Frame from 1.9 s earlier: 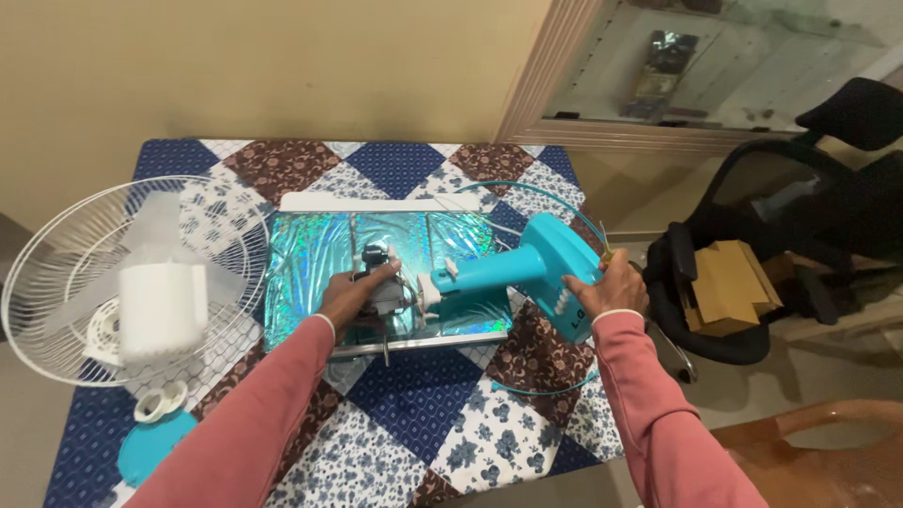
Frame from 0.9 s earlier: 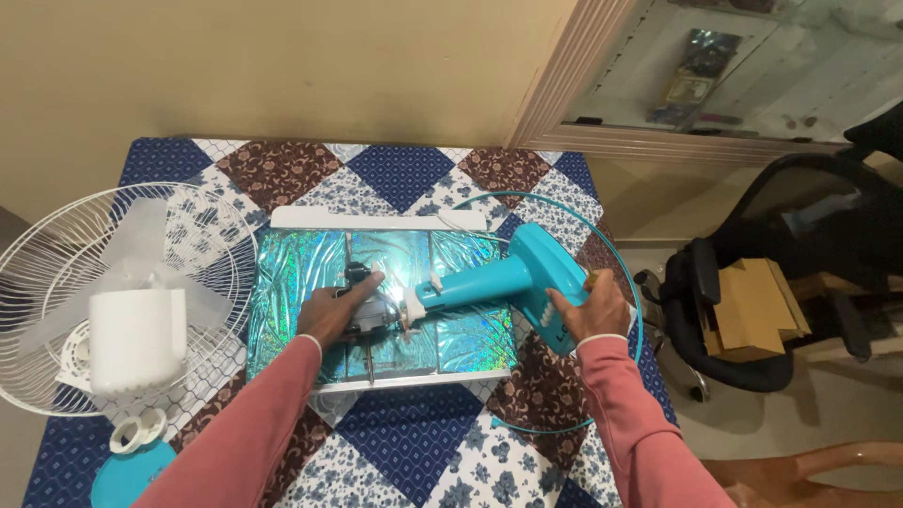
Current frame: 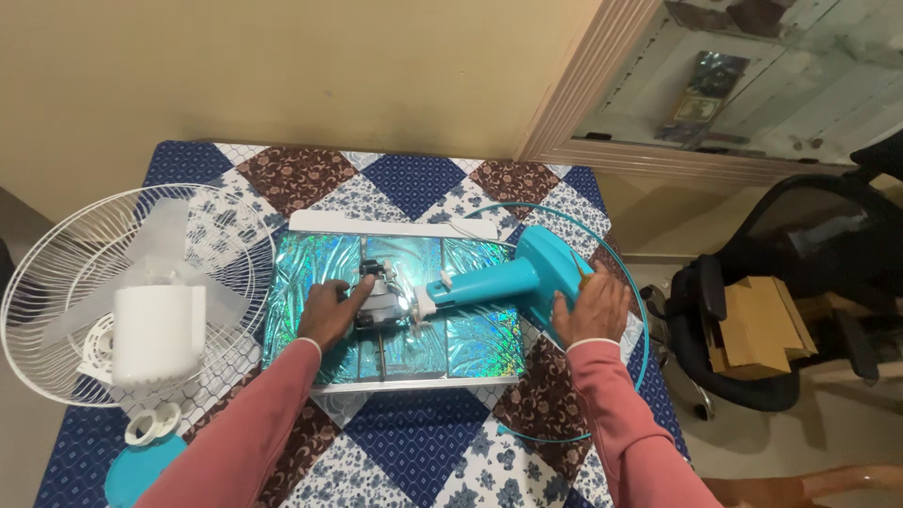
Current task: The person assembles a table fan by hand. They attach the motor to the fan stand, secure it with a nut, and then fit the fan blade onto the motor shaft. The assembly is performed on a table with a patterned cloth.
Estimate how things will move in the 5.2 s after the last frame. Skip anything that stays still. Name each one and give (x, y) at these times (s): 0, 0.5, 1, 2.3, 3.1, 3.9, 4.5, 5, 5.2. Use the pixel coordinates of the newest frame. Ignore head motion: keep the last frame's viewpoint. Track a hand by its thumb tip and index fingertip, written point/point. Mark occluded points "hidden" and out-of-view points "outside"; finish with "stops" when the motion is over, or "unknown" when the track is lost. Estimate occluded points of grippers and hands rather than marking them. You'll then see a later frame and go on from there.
yellow-handled screwdriver: (583, 279) (511, 311) (446, 339) hidden hidden hidden hidden hidden hidden
left hand: (372, 282)/(344, 289) (356, 308)/(336, 301) (362, 338)/(356, 326) (350, 355)/(347, 341) (360, 339)/(364, 328) (429, 320)/(429, 317) (411, 332)/(407, 329) (393, 355)/(383, 356) (369, 358)/(355, 358)
right hand: (558, 295)/(590, 275) (527, 304)/(544, 300) (451, 354)/(456, 338) outside (395, 372)/(394, 336) (438, 347)/(429, 322) (447, 305)/(449, 332) (408, 337)/(399, 335) (398, 374)/(399, 312)

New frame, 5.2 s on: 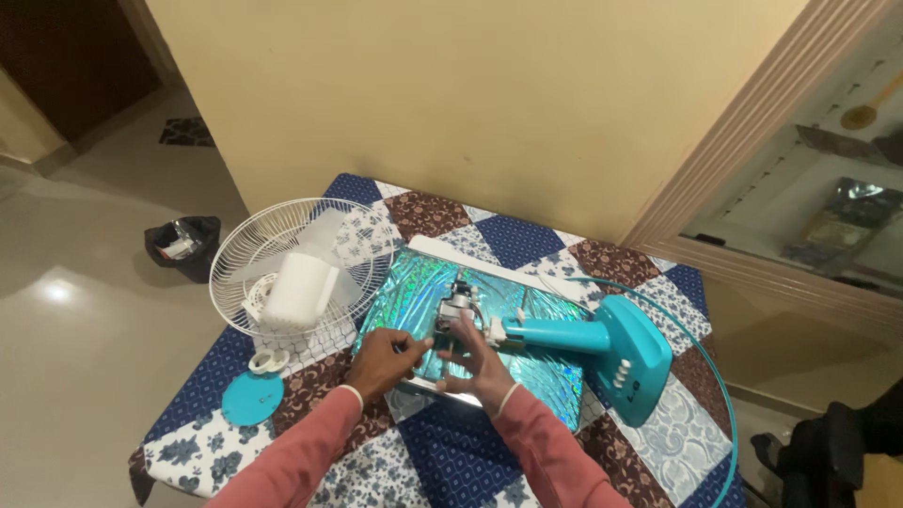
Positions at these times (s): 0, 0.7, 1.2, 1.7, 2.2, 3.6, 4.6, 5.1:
teal fan stand with base: (600, 341) (600, 341) (600, 341) (600, 341) (600, 341) (600, 341) (604, 352) (600, 367)
white power cord: (559, 289) (559, 289) (559, 289) (559, 289) (559, 289) (602, 280) (593, 316) (593, 316)
left hand: (428, 346)/(417, 346) (302, 322)/(307, 324) (273, 300)/(274, 308) (316, 313)/(319, 303) (425, 353)/(420, 287) (460, 328)/(451, 329) (453, 342)/(452, 293) (442, 338)/(451, 294)
right hand: (448, 372)/(463, 324) (360, 356)/(364, 345) (323, 349)/(330, 342) (441, 344)/(449, 334) (527, 361)/(521, 318) (599, 306)/(623, 295) (505, 357)/(499, 313) (494, 362)/(492, 342)

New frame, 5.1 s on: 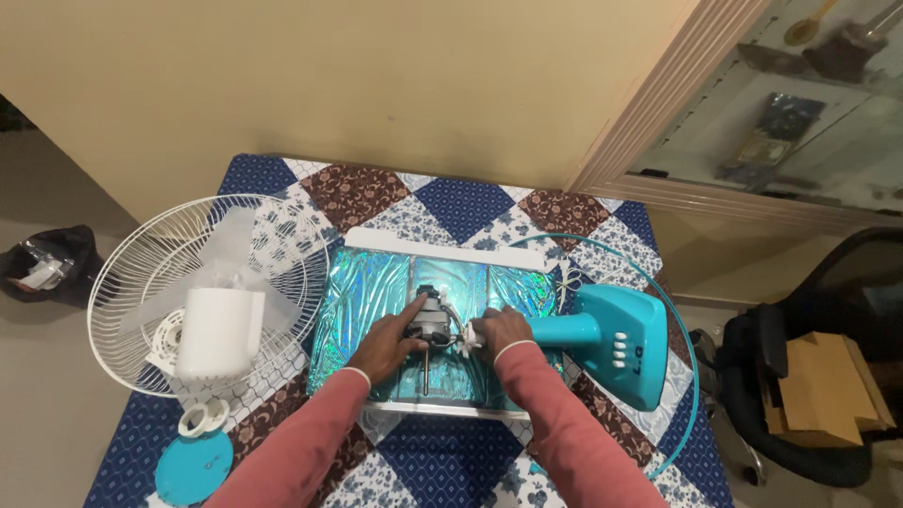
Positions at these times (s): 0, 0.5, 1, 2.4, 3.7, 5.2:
yellow-handled screwdriver: hidden hidden hidden (522, 383) (543, 367) hidden
left hand: (424, 347)/(423, 293) (429, 352)/(409, 305) (436, 325)/(417, 294) (354, 325)/(358, 322) (357, 352)/(357, 347) (292, 362)/(294, 356)
right hand: (480, 351)/(474, 331) (479, 353)/(467, 321) (481, 355)/(492, 329) (524, 380)/(525, 371) (541, 362)/(544, 355) (490, 298)/(495, 288)

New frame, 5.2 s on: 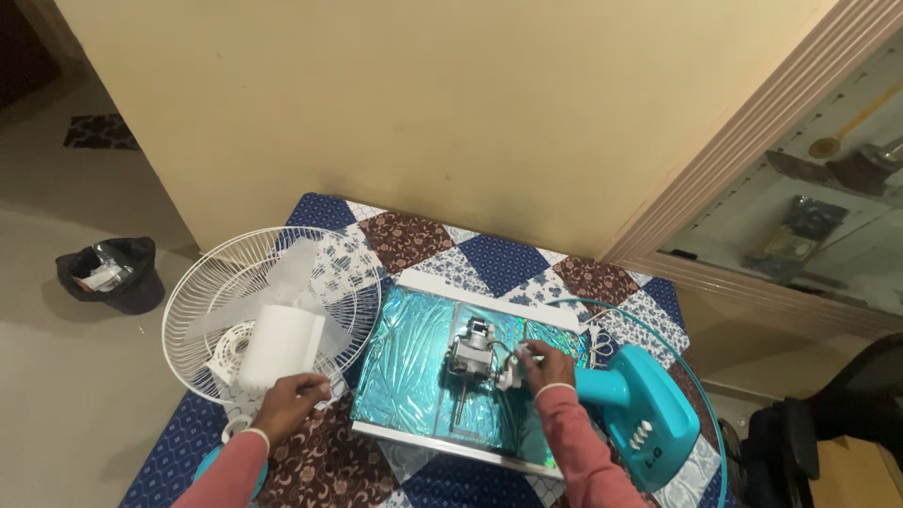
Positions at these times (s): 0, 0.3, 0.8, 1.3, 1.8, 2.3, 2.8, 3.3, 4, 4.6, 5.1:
metal fan motor with shaft: (473, 353) (473, 353) (473, 353) (473, 353) (471, 355) (468, 359) (463, 354) (454, 350) (436, 348) (430, 356) (426, 364)
left hand: (327, 389)/(328, 384) (325, 392)/(326, 387) (317, 394)/(318, 390) (361, 385)/(361, 378) (468, 352)/(441, 346) (478, 352)/(456, 358) (482, 363)/(453, 348) (474, 383)/(441, 330) (458, 386)/(421, 333) (450, 388)/(424, 357) (448, 379)/(416, 375)
right hand: (520, 352)/(526, 342) (516, 346)/(525, 333) (526, 358)/(501, 350) (561, 374)/(545, 351) (569, 412)/(554, 363) (567, 399)/(561, 361) (573, 388)/(571, 356) (586, 375)/(584, 353) (570, 373)/(569, 351) (564, 399)/(555, 362) (560, 402)/(548, 359)

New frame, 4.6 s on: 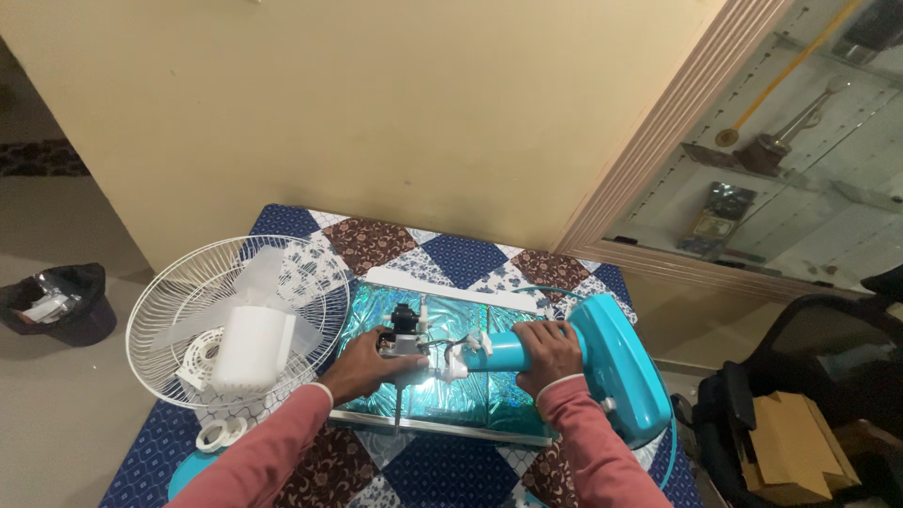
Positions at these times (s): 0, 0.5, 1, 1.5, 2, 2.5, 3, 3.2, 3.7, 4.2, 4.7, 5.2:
teal fan stand with base: (581, 353) (577, 356) (558, 377) (552, 370) (553, 373) (564, 364) (574, 352) (573, 355) (569, 345) (573, 366) (574, 369) (558, 353)
metal fan motor with shaft: (402, 339) (398, 345) (400, 346) (402, 336) (406, 336) (405, 332) (407, 332) (410, 328) (410, 328) (421, 335) (422, 335) (415, 325)
left hand: (423, 365)/(396, 343) (420, 355)/(391, 359) (418, 357)/(374, 345) (417, 350)/(382, 347) (417, 346)/(395, 340) (422, 336)/(400, 345) (422, 340)/(409, 340) (425, 335)/(409, 340) (426, 334)/(413, 335) (437, 347)/(420, 333) (437, 347)/(424, 333) (431, 338)/(412, 321)
right hand: (526, 368)/(515, 334) (523, 372)/(509, 334) (492, 398)/(483, 349) (480, 358)/(470, 347) (487, 397)/(472, 328) (521, 381)/(498, 341) (534, 375)/(501, 330) (492, 368)/(493, 324) (478, 341)/(498, 333) (473, 332)/(476, 332) (457, 331)/(464, 321) (483, 326)/(482, 310)

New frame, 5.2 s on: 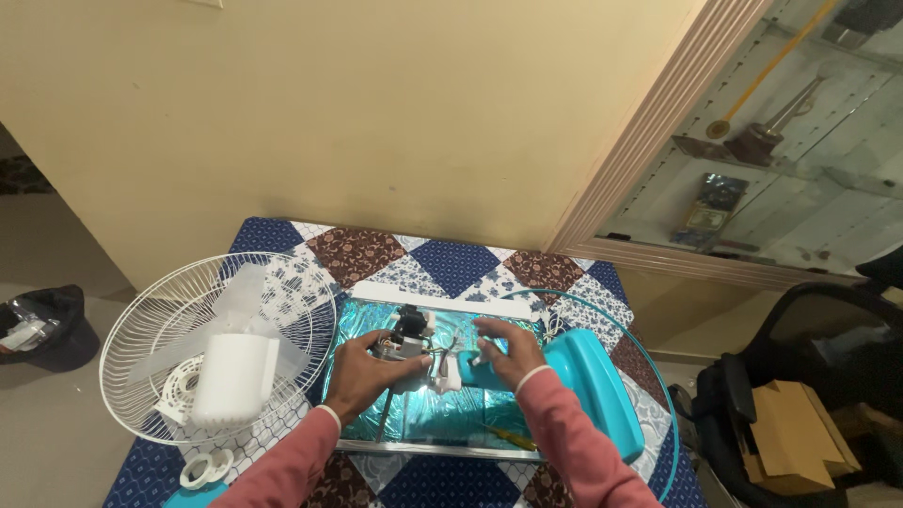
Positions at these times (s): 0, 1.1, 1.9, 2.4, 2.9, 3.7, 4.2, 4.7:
teal fan stand with base: (560, 373) (578, 377) (564, 354) (574, 343) (573, 346) (563, 361) stops
metal fan motor with shaft: (406, 346) (418, 348) (392, 332) (384, 322) (388, 320) (407, 361) (411, 373) (412, 370)
left hand: (423, 365)/(403, 344) (435, 364)/(418, 347) (409, 351)/(399, 336) (402, 335)/(390, 326) (410, 333)/(392, 328) (420, 365)/(407, 374) (429, 374)/(418, 380) (430, 370)/(419, 378)
right hand: (478, 344)/(476, 326) (490, 340)/(498, 332) (509, 389)/(495, 329) (519, 365)/(510, 318) (512, 365)/(511, 314) (528, 375)/(501, 350) (528, 370)/(504, 347) (497, 382)/(484, 338)

